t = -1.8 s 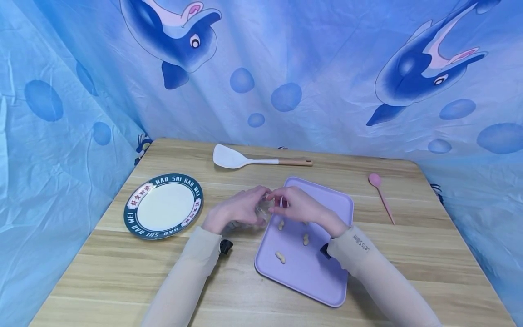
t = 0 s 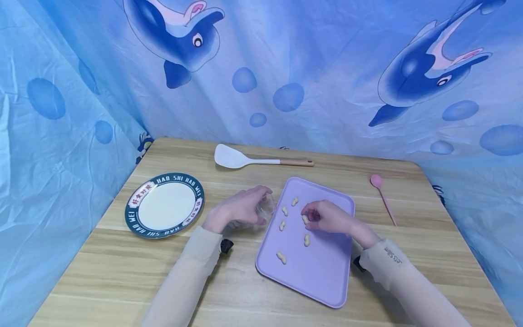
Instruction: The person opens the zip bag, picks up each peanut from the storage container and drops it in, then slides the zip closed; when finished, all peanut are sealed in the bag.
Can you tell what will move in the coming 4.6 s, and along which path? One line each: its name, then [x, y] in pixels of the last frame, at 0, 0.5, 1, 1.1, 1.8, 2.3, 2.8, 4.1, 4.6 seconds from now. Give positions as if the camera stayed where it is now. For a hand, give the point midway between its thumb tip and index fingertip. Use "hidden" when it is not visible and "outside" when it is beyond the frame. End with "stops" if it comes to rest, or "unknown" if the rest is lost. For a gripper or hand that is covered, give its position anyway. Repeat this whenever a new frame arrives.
peanut in shell: [306, 219] [305, 218] [302, 212] [299, 210] [278, 204] [272, 204] hidden hidden hidden
right hand: [302, 223] [301, 224] [297, 216] [295, 214] [272, 208] [267, 208] [265, 209] [285, 196] [289, 202]

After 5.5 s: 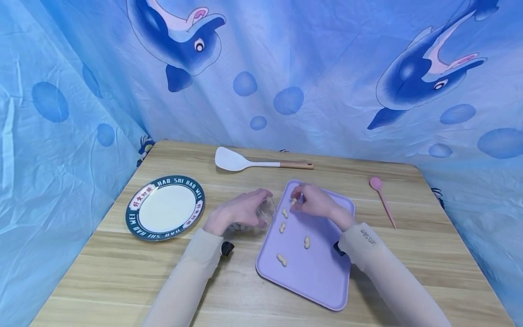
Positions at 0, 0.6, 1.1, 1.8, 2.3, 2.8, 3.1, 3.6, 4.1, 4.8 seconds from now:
peanut in shell: [293, 202] [284, 203] [274, 207] hidden hidden hidden hidden hidden hidden hidden
right hand: [287, 204] [278, 205] [268, 210] [266, 211] [269, 209] [276, 208] [279, 211] [280, 216] [280, 217] [281, 211]

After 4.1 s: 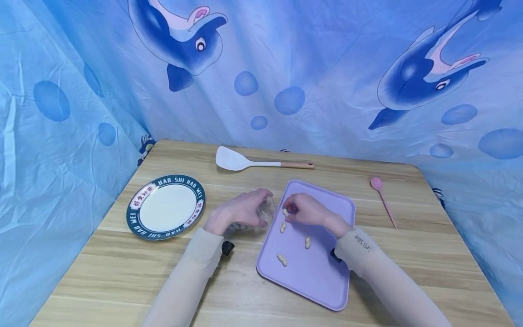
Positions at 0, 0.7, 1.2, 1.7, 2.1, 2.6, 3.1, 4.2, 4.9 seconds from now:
peanut in shell: [285, 212] [287, 207] [284, 204] [275, 205] [272, 206] hidden hidden hidden hidden
right hand: [281, 217] [282, 211] [279, 207] [269, 209] [268, 209] [267, 210] [269, 211] [303, 244] [303, 247]

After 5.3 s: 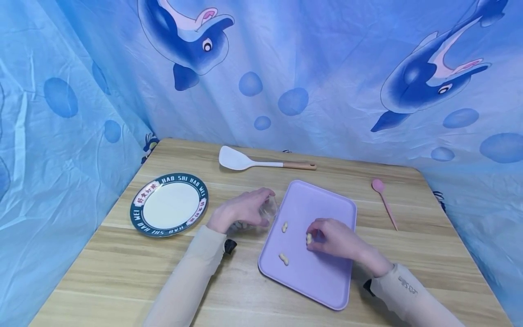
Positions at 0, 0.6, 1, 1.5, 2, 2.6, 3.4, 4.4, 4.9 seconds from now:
peanut in shell: [309, 238] [299, 218] [284, 209] [275, 206] hidden hidden hidden hidden hidden
right hand: [304, 244] [294, 223] [279, 212] [269, 211] [269, 211] [268, 210] [283, 218] [280, 231] [280, 230]

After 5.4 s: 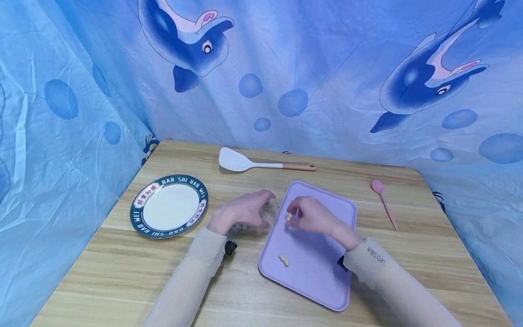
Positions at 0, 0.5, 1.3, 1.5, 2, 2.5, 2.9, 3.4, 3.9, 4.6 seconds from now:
peanut in shell: [288, 217] [283, 208] [276, 206] hidden hidden hidden hidden hidden hidden hidden
right hand: [283, 220] [279, 212] [270, 211] [270, 211] [271, 212] [279, 223] [279, 248] [279, 264] [278, 265] [278, 259]

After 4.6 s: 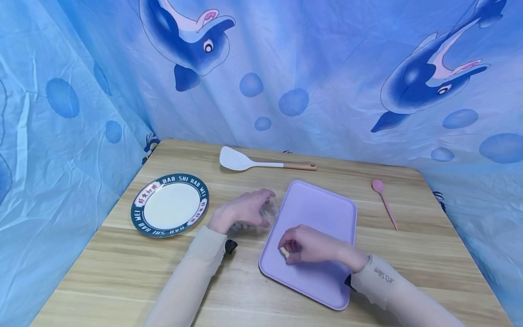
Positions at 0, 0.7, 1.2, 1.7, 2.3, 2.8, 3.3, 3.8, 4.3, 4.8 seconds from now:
peanut in shell: [284, 253] [285, 209] [277, 204] hidden hidden hidden hidden hidden hidden hidden
right hand: [279, 258] [280, 214] [272, 209] [271, 209] [272, 208] [278, 209] [279, 215] [275, 220] [269, 220] [267, 222]

